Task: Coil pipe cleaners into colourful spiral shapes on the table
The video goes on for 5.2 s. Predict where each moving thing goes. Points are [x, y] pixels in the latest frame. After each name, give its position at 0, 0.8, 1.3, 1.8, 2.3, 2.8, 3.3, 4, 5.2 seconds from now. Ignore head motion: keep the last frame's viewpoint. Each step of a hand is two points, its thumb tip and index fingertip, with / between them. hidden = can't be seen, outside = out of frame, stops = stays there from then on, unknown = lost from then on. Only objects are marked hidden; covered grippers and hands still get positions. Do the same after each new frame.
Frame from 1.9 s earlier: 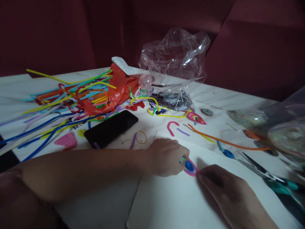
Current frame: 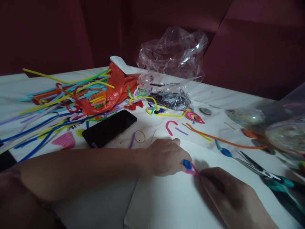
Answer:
left hand: [189, 169]/[189, 168] [183, 165]/[186, 152] [184, 173]/[188, 159] [187, 166]/[188, 163] [184, 165]/[185, 161] [188, 170]/[181, 162] [180, 167]/[176, 156] [191, 172]/[181, 162] [190, 169]/[188, 170]
right hand: [202, 177]/[199, 178] [199, 173]/[198, 175] [200, 172]/[200, 180] [203, 171]/[198, 172] [200, 172]/[199, 179] [201, 172]/[200, 177] [201, 170]/[201, 177] [203, 170]/[202, 178] [203, 178]/[192, 173]

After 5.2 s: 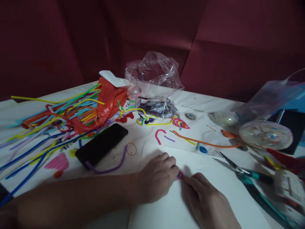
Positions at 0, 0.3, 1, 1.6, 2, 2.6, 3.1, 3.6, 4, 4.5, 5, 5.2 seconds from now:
blue pipe cleaner spiral with coloured rings: [179, 175] [179, 176] [177, 174] [175, 172] [175, 172] [175, 171] [175, 172] [175, 172] [174, 172] [171, 178] stops
long pink pipe cleaner: [182, 177] [182, 177] [180, 175] [178, 176] [178, 176] [179, 176] [179, 176] [177, 178] [176, 179] [171, 189] [170, 186] [170, 185]
white paper sheet: [191, 197] [191, 197] [191, 197] [191, 197] [191, 197] [191, 197] [191, 197] [191, 197] [191, 197] [187, 202] [186, 195] [184, 195]
left hand: [177, 177]/[176, 177] [177, 177]/[175, 177] [179, 177]/[183, 164] [169, 180]/[169, 178] [170, 193]/[166, 183] [166, 202]/[167, 183] [165, 199]/[174, 178] [169, 207]/[174, 169] [173, 182]/[171, 157] [170, 174]/[171, 154] [167, 187]/[163, 164] [171, 191]/[167, 171]
right hand: [187, 184]/[180, 180] [189, 186]/[182, 174] [186, 192]/[180, 175] [184, 190]/[179, 176] [184, 191]/[179, 176] [183, 191]/[179, 176] [185, 190]/[180, 177] [181, 192]/[179, 178] [181, 194]/[178, 178] [174, 206]/[170, 189] [190, 191]/[174, 178] [188, 191]/[174, 178]

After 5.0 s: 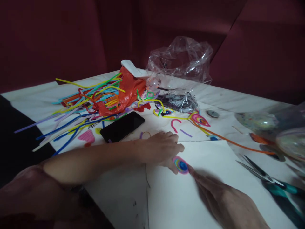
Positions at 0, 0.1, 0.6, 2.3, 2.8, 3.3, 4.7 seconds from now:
blue pipe cleaner spiral with coloured rings: [183, 165] [182, 166] [183, 166] [182, 164] [186, 166] [185, 164] [181, 158]
long pink pipe cleaner: [187, 170] [187, 170] [186, 169] [207, 143] stops
left hand: [180, 173]/[177, 154] [184, 178]/[181, 160] [184, 172]/[180, 164] [185, 180]/[184, 159] [187, 168]/[179, 167] [184, 159]/[182, 162] [170, 170]/[171, 162]
right hand: [204, 182]/[187, 168] [201, 182]/[187, 168] [195, 180]/[187, 168] [212, 155]/[210, 156] [201, 159]/[198, 164] [193, 163]/[195, 165] [183, 160]/[183, 166]

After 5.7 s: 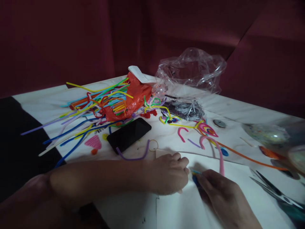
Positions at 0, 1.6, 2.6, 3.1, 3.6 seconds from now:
blue pipe cleaner spiral with coloured rings: [195, 178] [206, 192] [213, 195] [204, 192] [203, 194]
white paper sheet: [210, 197] [210, 197] [210, 197] [221, 209] [213, 204]
left hand: [183, 193]/[181, 177] [199, 227]/[202, 190] [198, 222]/[198, 192] [203, 200]/[203, 179] [208, 190]/[193, 171]
right hand: [197, 172]/[196, 183] [206, 190]/[208, 201] [213, 193]/[215, 208] [206, 199]/[209, 206] [221, 196]/[203, 190]

